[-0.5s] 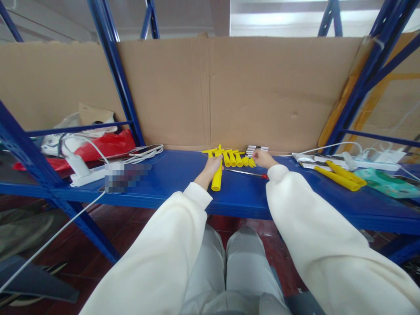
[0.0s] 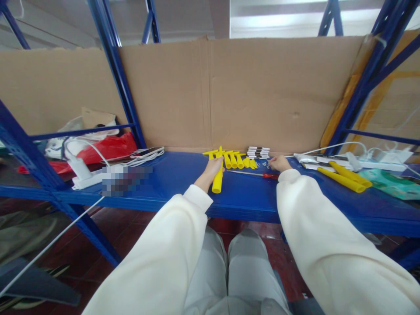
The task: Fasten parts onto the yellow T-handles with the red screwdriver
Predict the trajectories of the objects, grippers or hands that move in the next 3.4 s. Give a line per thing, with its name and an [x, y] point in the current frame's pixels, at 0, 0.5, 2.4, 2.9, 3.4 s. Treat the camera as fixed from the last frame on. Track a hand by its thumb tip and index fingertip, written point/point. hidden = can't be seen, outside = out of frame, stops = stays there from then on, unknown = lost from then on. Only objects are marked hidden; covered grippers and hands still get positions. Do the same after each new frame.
left hand: [222, 156]/[226, 160] [222, 156]/[225, 159] [219, 155]/[220, 152] [218, 161]/[219, 157] [220, 162]/[220, 157]

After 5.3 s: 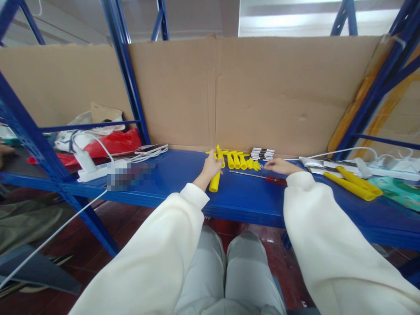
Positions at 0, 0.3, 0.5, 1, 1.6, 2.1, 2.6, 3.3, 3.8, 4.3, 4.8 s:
red screwdriver: [261, 177] [261, 177] [261, 177] [262, 173] [258, 165] stops
left hand: [221, 160]/[219, 152] [223, 162]/[220, 153] [224, 164]/[222, 156] [227, 167]/[225, 157] stops
right hand: [263, 167]/[261, 169] [263, 178]/[266, 178] [264, 182]/[266, 179] [263, 178]/[267, 176] [263, 169]/[265, 166] [263, 169]/[264, 167] [263, 168]/[265, 166] stops

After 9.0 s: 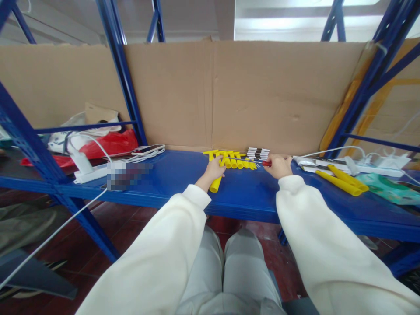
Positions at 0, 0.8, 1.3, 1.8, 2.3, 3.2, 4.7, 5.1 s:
yellow T-handle: [218, 178] [218, 177] [218, 178] [217, 179] [217, 179] [218, 179] [230, 175] [232, 176]
left hand: [224, 167]/[223, 156] [224, 167]/[222, 156] [224, 167]/[222, 156] [224, 168]/[223, 157] [224, 168]/[223, 156] [224, 167]/[223, 156] [239, 169]/[241, 156] [240, 170]/[248, 158]
right hand: [265, 164]/[265, 163] [265, 165]/[265, 165] [264, 167]/[264, 167] [265, 170]/[264, 169] [265, 170]/[264, 169] [265, 172]/[264, 171] [249, 162]/[246, 160] [250, 162]/[247, 163]

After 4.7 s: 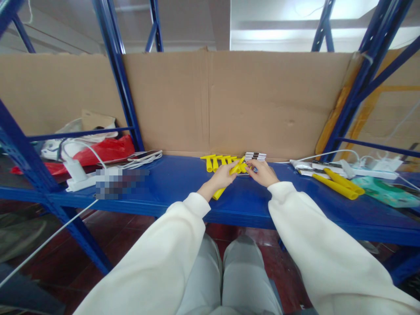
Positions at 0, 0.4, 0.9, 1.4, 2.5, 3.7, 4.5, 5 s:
yellow T-handle: [228, 180] [229, 181] [229, 181] [229, 182] [228, 182] [228, 181] [253, 171] [252, 170]
left hand: [237, 174]/[239, 161] [238, 175]/[246, 163] [237, 175]/[246, 163] [238, 175]/[246, 163] [237, 175]/[243, 162] [237, 175]/[242, 162] [260, 164]/[265, 162] [258, 164]/[265, 162]
right hand: [247, 167]/[243, 165] [247, 167]/[244, 168] [247, 166]/[244, 168] [248, 167]/[244, 167] [267, 169]/[267, 173] [268, 182]/[267, 180] [268, 162]/[264, 162] [267, 161]/[266, 160]

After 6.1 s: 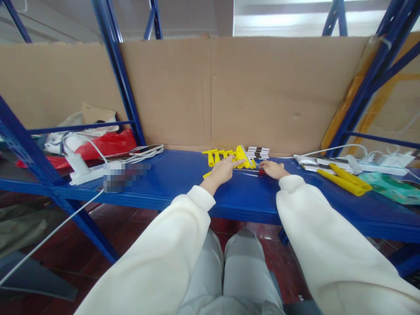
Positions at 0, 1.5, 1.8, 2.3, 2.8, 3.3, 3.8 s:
yellow T-handle: [226, 166] [234, 167] stops
left hand: [230, 166]/[244, 157] [233, 170]/[247, 166] [233, 174]/[248, 171] [233, 174]/[247, 169] stops
right hand: [263, 164]/[256, 165] [253, 165]/[255, 168] [252, 165]/[252, 167] [271, 158]/[273, 163] [272, 162]/[277, 166] [254, 167]/[246, 157] [254, 165]/[243, 160]

